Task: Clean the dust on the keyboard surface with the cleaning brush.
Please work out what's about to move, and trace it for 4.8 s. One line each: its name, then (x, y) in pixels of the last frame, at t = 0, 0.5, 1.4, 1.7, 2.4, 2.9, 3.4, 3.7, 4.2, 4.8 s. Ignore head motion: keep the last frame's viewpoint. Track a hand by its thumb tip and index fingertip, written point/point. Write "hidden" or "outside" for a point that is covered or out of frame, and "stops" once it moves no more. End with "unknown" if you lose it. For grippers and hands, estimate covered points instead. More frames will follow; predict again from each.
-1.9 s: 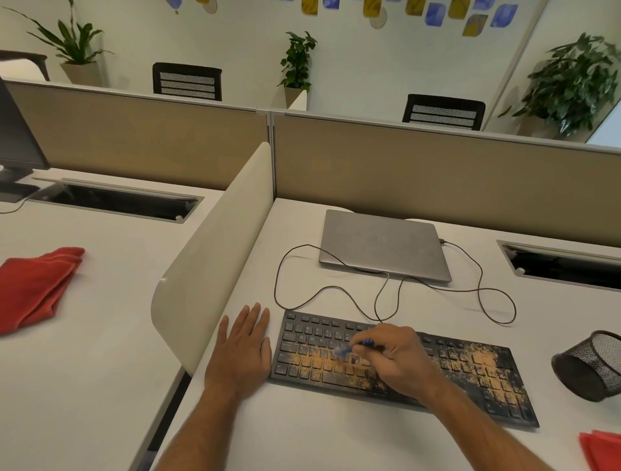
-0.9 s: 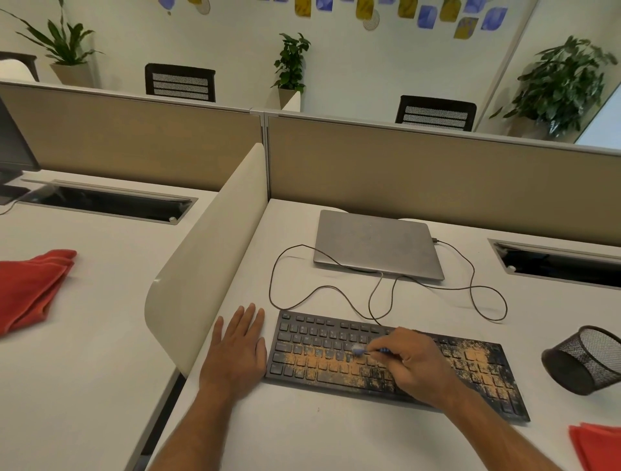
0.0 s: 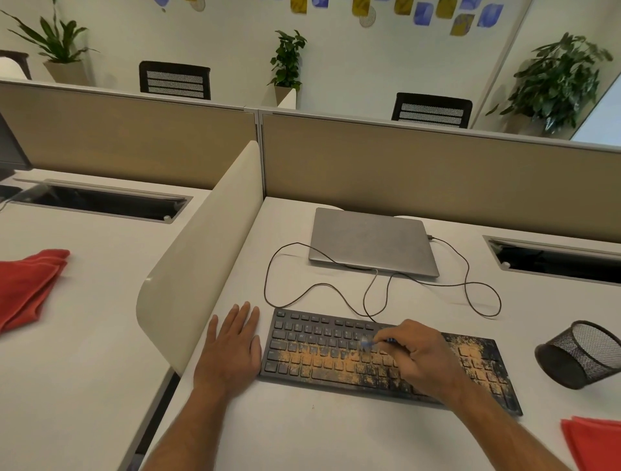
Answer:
small blue cleaning brush: (376, 343) (370, 337) (375, 345) (379, 345) (380, 348) (379, 343) (396, 329) (401, 337) (387, 348) (384, 341)
right hand: (382, 347)/(371, 338) (377, 351)/(366, 343) (386, 357)/(375, 346) (387, 360)/(377, 354) (390, 359)/(379, 354) (388, 356)/(377, 347) (405, 323)/(402, 321) (412, 328)/(409, 327) (396, 360)/(388, 358) (393, 355)/(385, 348)

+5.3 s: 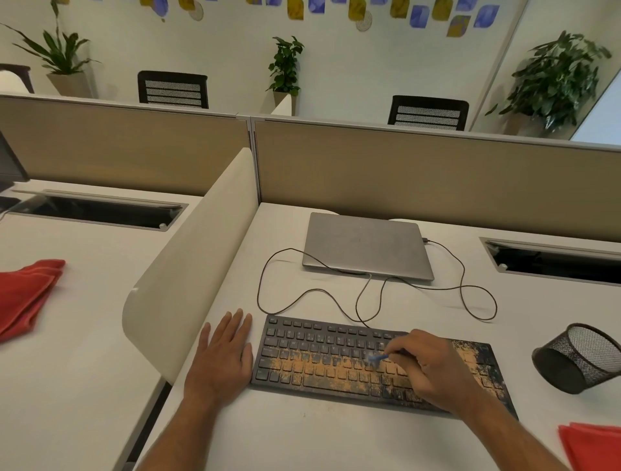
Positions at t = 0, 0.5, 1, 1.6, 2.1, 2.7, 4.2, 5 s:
small blue cleaning brush: (384, 355) (389, 342) (399, 348) (397, 356) (396, 350) (403, 353) (406, 353) (419, 349)
right hand: (392, 356)/(385, 351) (400, 350)/(390, 342) (411, 355)/(403, 345) (407, 359)/(399, 352) (408, 357)/(400, 352) (417, 369)/(404, 353) (421, 367)/(409, 356) (435, 364)/(423, 351)

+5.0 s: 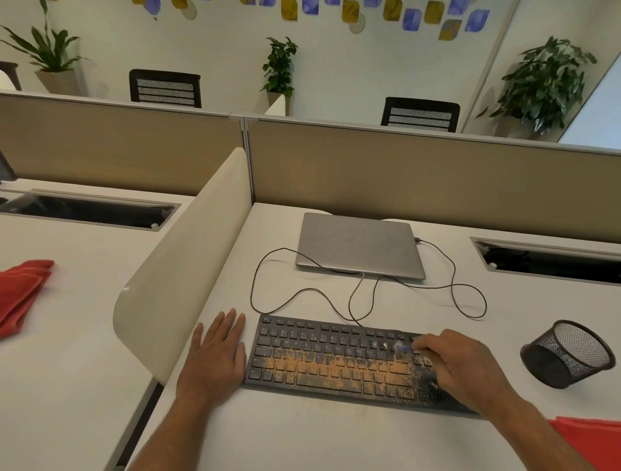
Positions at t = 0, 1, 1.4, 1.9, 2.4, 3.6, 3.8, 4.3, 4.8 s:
small blue cleaning brush: (410, 347) (409, 352) (420, 348) (419, 357) (418, 354) (405, 352) (406, 359) (400, 353) (395, 349)
right hand: (426, 361)/(414, 349) (429, 369)/(414, 356) (434, 370)/(423, 353) (435, 367)/(421, 358) (435, 360)/(424, 351) (427, 381)/(406, 355) (425, 383)/(406, 362) (418, 377)/(401, 358) (406, 364)/(395, 352)

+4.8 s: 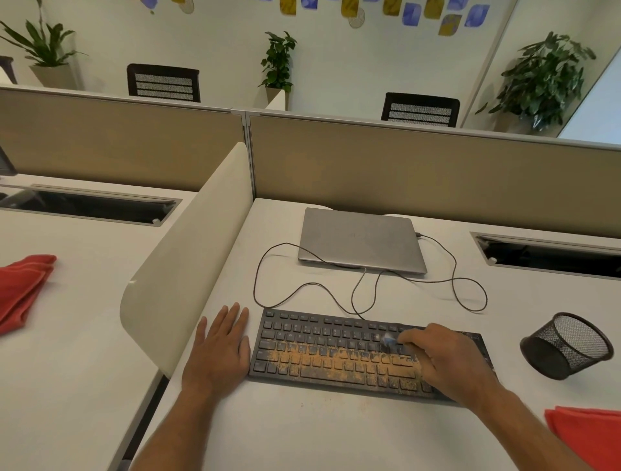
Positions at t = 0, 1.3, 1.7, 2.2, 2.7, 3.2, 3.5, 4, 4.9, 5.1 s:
small blue cleaning brush: (398, 341) (412, 347) (401, 351) (391, 350) (399, 344) (392, 350) (366, 351) (390, 346) (366, 346) (362, 339)
right hand: (409, 355)/(398, 344) (432, 348)/(421, 343) (409, 362)/(400, 356) (401, 356)/(392, 349) (406, 356)/(398, 346) (400, 358)/(392, 352) (373, 362)/(362, 352) (399, 355)/(392, 346) (377, 353)/(368, 344) (372, 348)/(364, 341)

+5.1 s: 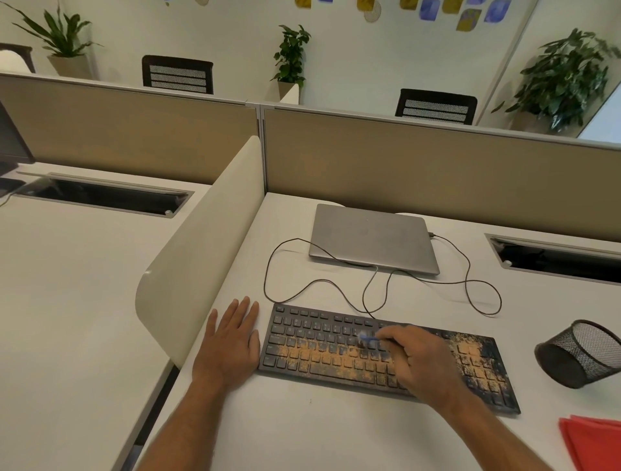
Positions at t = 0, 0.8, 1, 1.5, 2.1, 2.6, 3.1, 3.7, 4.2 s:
small blue cleaning brush: (374, 338) (369, 338) (368, 350) (353, 344) (364, 343) (334, 339) (337, 342) (330, 339) (326, 335)
right hand: (383, 348)/(375, 341) (378, 344)/(370, 339) (379, 346)/(371, 341) (362, 347)/(353, 344) (371, 347)/(364, 341) (344, 339)/(335, 336) (344, 347)/(334, 344) (341, 339)/(332, 335) (334, 340)/(327, 337)

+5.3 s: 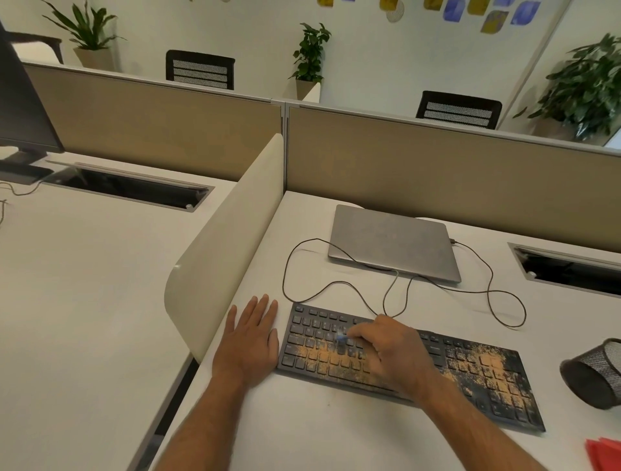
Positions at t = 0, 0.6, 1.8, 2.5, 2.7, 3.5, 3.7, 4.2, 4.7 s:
small blue cleaning brush: (348, 338) (347, 340) (343, 336) (321, 339) (318, 332) (318, 323) (301, 331) (297, 320) (318, 321)
right hand: (356, 341)/(348, 336) (358, 342)/(350, 338) (353, 340)/(345, 335) (334, 338)/(325, 333) (329, 337)/(321, 333) (321, 324)/(314, 322) (311, 333)/(301, 329) (305, 320)/(295, 311) (323, 321)/(309, 305)

